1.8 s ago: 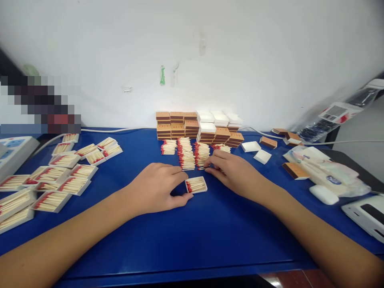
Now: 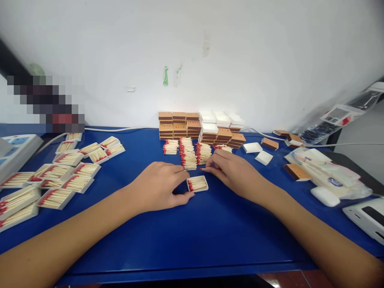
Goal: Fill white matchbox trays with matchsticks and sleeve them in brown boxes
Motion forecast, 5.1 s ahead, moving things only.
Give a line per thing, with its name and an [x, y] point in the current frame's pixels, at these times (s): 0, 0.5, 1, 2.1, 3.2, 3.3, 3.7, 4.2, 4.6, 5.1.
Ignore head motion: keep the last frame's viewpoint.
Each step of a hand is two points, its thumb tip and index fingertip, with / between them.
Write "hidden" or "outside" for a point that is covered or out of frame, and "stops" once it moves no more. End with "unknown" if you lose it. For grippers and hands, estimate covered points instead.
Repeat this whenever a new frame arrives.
right hand: [207, 169]/[209, 171] [209, 167]/[203, 166] [209, 166]/[208, 169] [201, 175]/[201, 178] [204, 178]/[203, 180] [203, 179]/[202, 181] [201, 181]/[201, 183] [206, 174]/[204, 175] [210, 166]/[210, 169] [211, 166]/[210, 168]

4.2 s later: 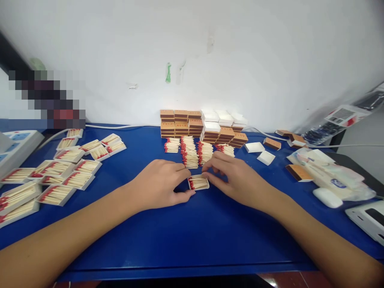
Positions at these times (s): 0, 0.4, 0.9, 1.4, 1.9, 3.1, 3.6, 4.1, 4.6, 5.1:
right hand: [207, 173]/[205, 173] [212, 165]/[212, 167] [212, 165]/[212, 167] [207, 179]/[206, 182] [210, 166]/[204, 164] [202, 180]/[202, 181] [212, 164]/[209, 164] [210, 164]/[212, 167] [211, 163]/[212, 167] [213, 163]/[214, 166]

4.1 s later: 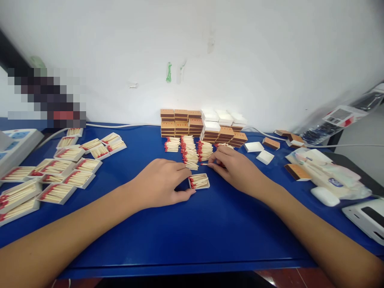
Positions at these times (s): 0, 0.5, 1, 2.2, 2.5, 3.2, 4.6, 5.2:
white matchbox tray: [199, 182] [198, 181] [198, 179] [198, 179] [198, 180] [198, 181] [193, 159] [191, 155]
brown matchbox sleeve: [240, 135] [240, 135] [240, 135] [240, 135] [240, 135] [240, 135] [215, 149] [209, 150]
left hand: [193, 188]/[186, 180] [192, 187]/[186, 180] [191, 186]/[185, 179] [194, 185]/[187, 176] [189, 175]/[187, 178] [194, 176]/[193, 175] [192, 168]/[184, 160] [192, 164]/[184, 154]
right hand: [210, 163]/[212, 166] [211, 163]/[212, 166] [213, 162]/[214, 166] [206, 175]/[206, 177] [205, 178]/[206, 180] [207, 171]/[208, 175] [223, 146]/[229, 153] [217, 151]/[216, 149]

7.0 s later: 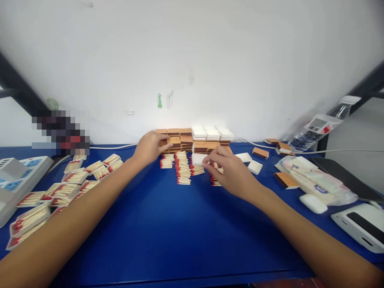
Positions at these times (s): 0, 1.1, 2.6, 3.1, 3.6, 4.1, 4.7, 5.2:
white matchbox tray: [200, 159] [188, 193] [188, 202] [184, 197] stops
left hand: [170, 144]/[169, 140] [188, 199]/[181, 183] [181, 210]/[179, 198] [179, 205]/[174, 196] [177, 203]/[172, 195] stops
right hand: [206, 162]/[204, 166] [205, 172]/[205, 175] [192, 184]/[194, 187] [188, 186]/[187, 188] [188, 183]/[188, 186] [190, 183]/[191, 186] [190, 179]/[188, 180] [193, 181]/[193, 182]

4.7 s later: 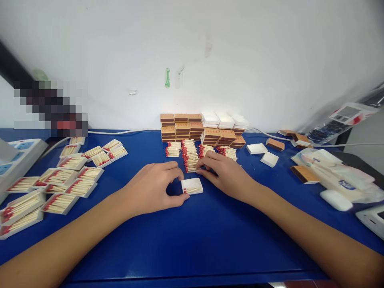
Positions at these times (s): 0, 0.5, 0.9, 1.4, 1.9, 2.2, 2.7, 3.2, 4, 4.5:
left hand: [186, 194]/[180, 185] [185, 194]/[180, 185] [187, 201]/[182, 190] [187, 199]/[181, 188] [185, 193]/[180, 185] stops
right hand: [199, 169]/[198, 170] [203, 171]/[203, 173] [199, 176]/[201, 178] [199, 177]/[199, 179] [199, 181]/[199, 184] [200, 172]/[199, 173] [203, 171]/[204, 174] [203, 175]/[203, 177] [201, 180]/[201, 182] [199, 185]/[200, 189]

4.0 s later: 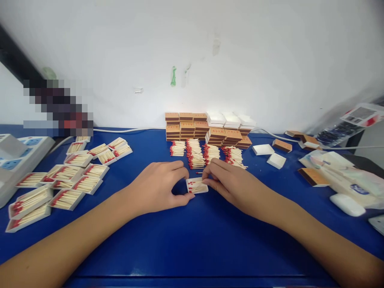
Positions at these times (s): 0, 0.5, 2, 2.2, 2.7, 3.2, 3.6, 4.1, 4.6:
right hand: [206, 179]/[206, 182] [204, 184]/[205, 188] [205, 174]/[207, 177] [203, 175]/[202, 178] [202, 170]/[202, 172] [202, 172]/[201, 172] [201, 171]/[202, 173] [201, 176]/[200, 178] [203, 169]/[197, 168]

